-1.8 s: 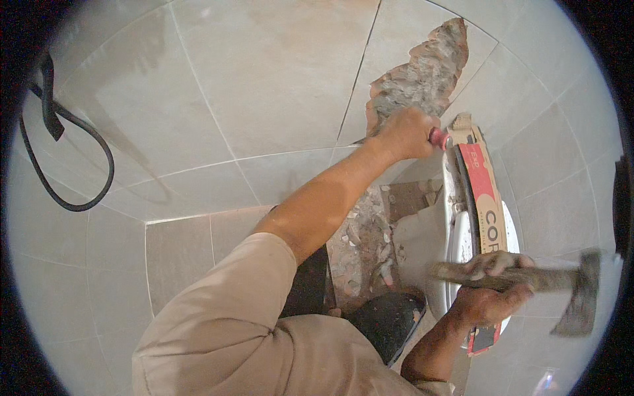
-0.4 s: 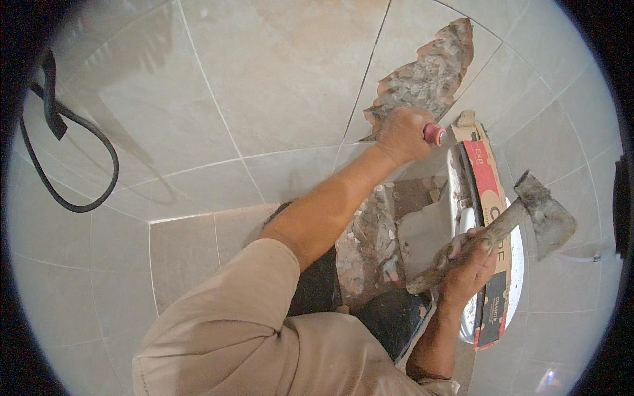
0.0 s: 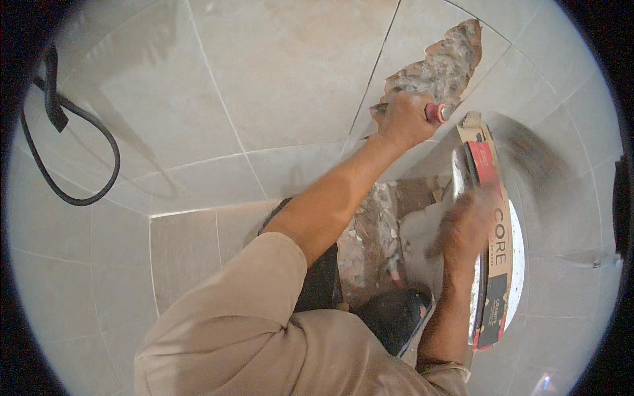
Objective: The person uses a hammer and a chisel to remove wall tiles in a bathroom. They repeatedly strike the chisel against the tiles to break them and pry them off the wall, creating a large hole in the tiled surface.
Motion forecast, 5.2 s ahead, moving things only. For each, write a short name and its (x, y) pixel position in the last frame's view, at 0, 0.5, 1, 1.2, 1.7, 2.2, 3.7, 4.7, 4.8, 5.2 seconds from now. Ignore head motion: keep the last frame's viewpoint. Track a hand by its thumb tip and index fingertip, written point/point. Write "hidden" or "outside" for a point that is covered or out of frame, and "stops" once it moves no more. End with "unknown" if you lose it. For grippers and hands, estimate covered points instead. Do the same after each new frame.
wooden-handled hatchet: (500, 173) (458, 164) (472, 174) (557, 265) (533, 237) (455, 178) (478, 227) (464, 180) (527, 204) (484, 204)
red-handled chisel: (424, 110) (419, 116) (420, 120) (421, 121) (427, 122) (419, 122) (429, 142) (417, 130) (415, 120) (426, 159)
left hand: (441, 116)/(430, 114) (436, 122)/(427, 119) (432, 125)/(424, 122) (438, 126)/(430, 123) (436, 127)/(430, 124) (431, 130)/(423, 127) (444, 147)/(436, 139) (431, 128)/(423, 124) (432, 128)/(424, 123) (438, 164)/(432, 156)
right hand: (470, 202)/(474, 193) (462, 195)/(463, 186) (469, 202)/(463, 198) (530, 233)/(524, 210) (514, 230)/(501, 216) (451, 204)/(452, 202) (455, 248)/(445, 247) (458, 203)/(462, 199) (494, 220)/(486, 208) (466, 217)/(460, 220)

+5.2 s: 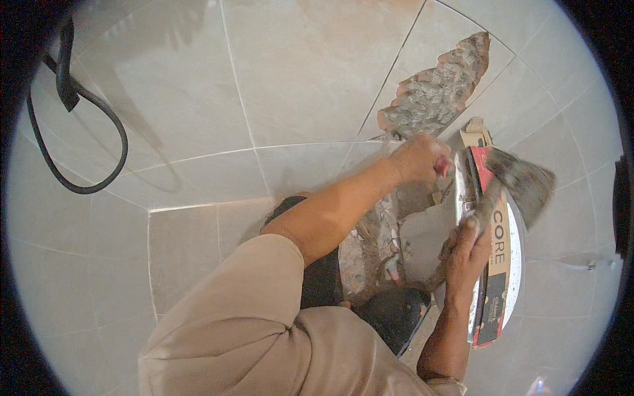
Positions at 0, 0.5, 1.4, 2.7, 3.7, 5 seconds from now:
wooden-handled hatchet: (487, 205) (497, 215) (464, 181) (448, 184) (524, 206) (510, 179)
red-handled chisel: (432, 161) (426, 138) (421, 133) (422, 132) (419, 129) (412, 118)
left hand: (443, 166)/(438, 159) (441, 147)/(433, 139) (437, 139)/(428, 133) (436, 139)/(432, 132) (436, 137)/(431, 132) (428, 133)/(418, 126)
right hand: (471, 216)/(465, 220) (486, 241)/(468, 237) (458, 210)/(454, 213) (444, 208)/(441, 206) (494, 222)/(486, 220) (487, 200)/(476, 199)

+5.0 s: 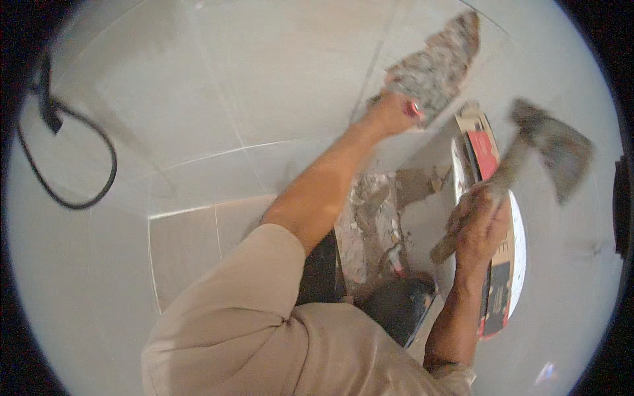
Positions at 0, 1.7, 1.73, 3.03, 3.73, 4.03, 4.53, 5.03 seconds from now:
wooden-handled hatchet: (510, 166) (507, 235) (515, 240) (523, 202) (467, 177) (485, 214) (482, 191) (488, 159)
red-handled chisel: (404, 107) (419, 129) (419, 128) (423, 112) (428, 121) (429, 141) (431, 109) (433, 104)
left hand: (422, 121)/(411, 114) (427, 136)/(424, 131) (428, 136)/(425, 131) (431, 119)/(425, 115) (434, 127)/(429, 124) (435, 151)/(427, 145) (438, 114)/(433, 109) (437, 109)/(430, 106)
right hand: (486, 190)/(475, 189) (491, 252)/(477, 243) (501, 251)/(487, 239) (518, 199)/(505, 190) (458, 189)/(453, 190) (472, 224)/(464, 222) (478, 209)/(462, 208) (479, 164)/(466, 169)

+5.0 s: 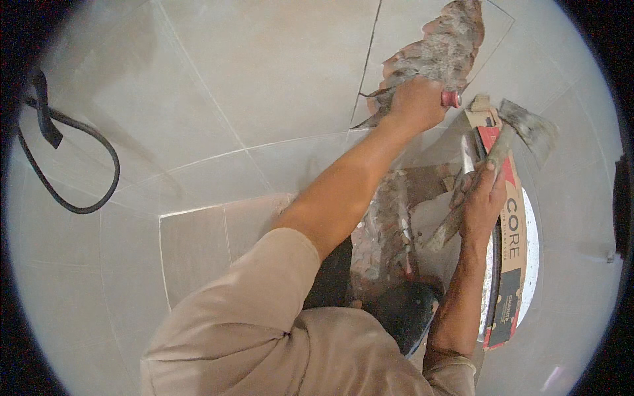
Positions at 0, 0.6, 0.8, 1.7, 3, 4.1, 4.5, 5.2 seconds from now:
wooden-handled hatchet: (496, 155) (480, 218) (467, 250) (412, 298) (401, 252) hidden hidden hidden
red-handled chisel: (438, 98) (437, 171) (427, 209) (358, 126) (269, 214) (291, 186) (280, 164) (283, 162)
left hand: (442, 103)/(435, 100) (447, 182)/(445, 179) (430, 216)/(429, 212) (359, 132)/(352, 126) (292, 200)/(279, 207) (306, 179)/(290, 185) (298, 156)/(288, 161) (303, 156)/(289, 159)
right hand: (487, 161)/(474, 167) (467, 233)/(462, 229) (454, 265)/(452, 264) (404, 319)/(415, 311) (396, 281)/(394, 269) (391, 334)/(407, 327) (424, 335)/(435, 337) (423, 331)/(435, 331)

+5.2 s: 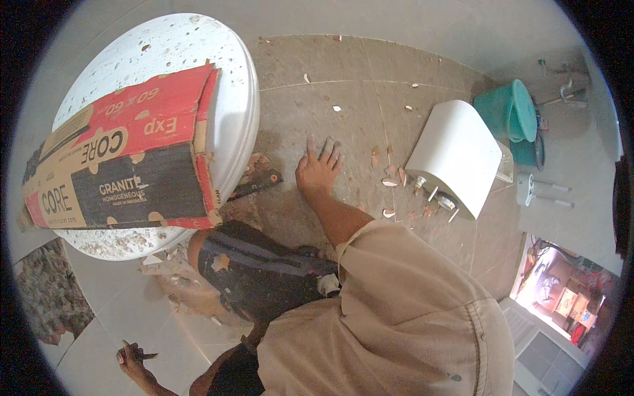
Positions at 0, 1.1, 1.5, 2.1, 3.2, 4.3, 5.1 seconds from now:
wooden-handled hatchet: hidden (180, 224) (180, 224) (180, 224) (186, 219) (171, 281) (162, 312)
red-handled chisel: (132, 356) (177, 389) (149, 355) (132, 298) (126, 284) (130, 301) (82, 318)
left hand: (123, 343)/(129, 350) (168, 377)/(167, 378) (144, 340)/(140, 340) (133, 292)/(127, 287) (130, 282)/(128, 282) (129, 297)/(127, 297) (76, 308)/(76, 318)
right hand: (307, 158)/(314, 137) (325, 145)/(330, 130) (296, 155)/(293, 163) (255, 249)/(233, 230) (212, 211)/(201, 193) (188, 278)/(177, 257) (182, 297)/(171, 270)

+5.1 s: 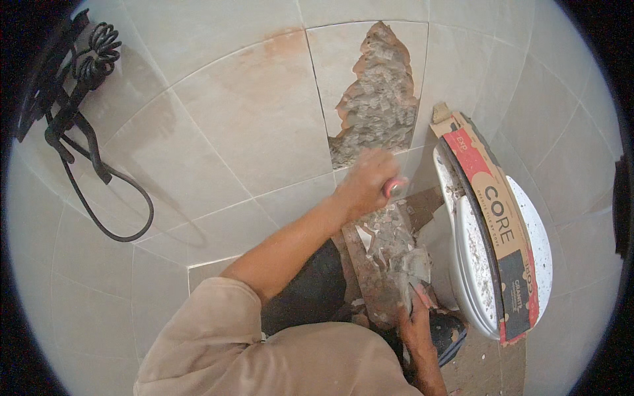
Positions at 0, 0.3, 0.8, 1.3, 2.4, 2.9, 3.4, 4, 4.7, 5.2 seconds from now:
wooden-handled hatchet: (404, 292) (420, 261) (504, 224) (518, 215) (504, 208) (419, 163) (435, 163) (560, 228) (412, 254) (532, 280)
red-handled chisel: (386, 184) (392, 137) (386, 125) (383, 118) (399, 116) (392, 112) (387, 115) (393, 111) (386, 168) (378, 138)
left hand: (400, 183)/(391, 178) (411, 144)/(396, 133) (395, 133)/(389, 126) (393, 126)/(389, 118) (403, 126)/(402, 120) (402, 122)/(399, 116) (398, 122)/(398, 115) (400, 122)/(399, 112) (401, 170)/(387, 163) (399, 133)/(384, 134)
right hand: (400, 303)/(411, 287) (418, 277)/(416, 268) (480, 255)/(472, 225) (493, 228)/(484, 208) (478, 211)/(477, 206) (434, 190)/(439, 184) (434, 184)/(432, 180) (544, 211)/(524, 191) (413, 273)/(413, 264) (491, 270)/(485, 236)

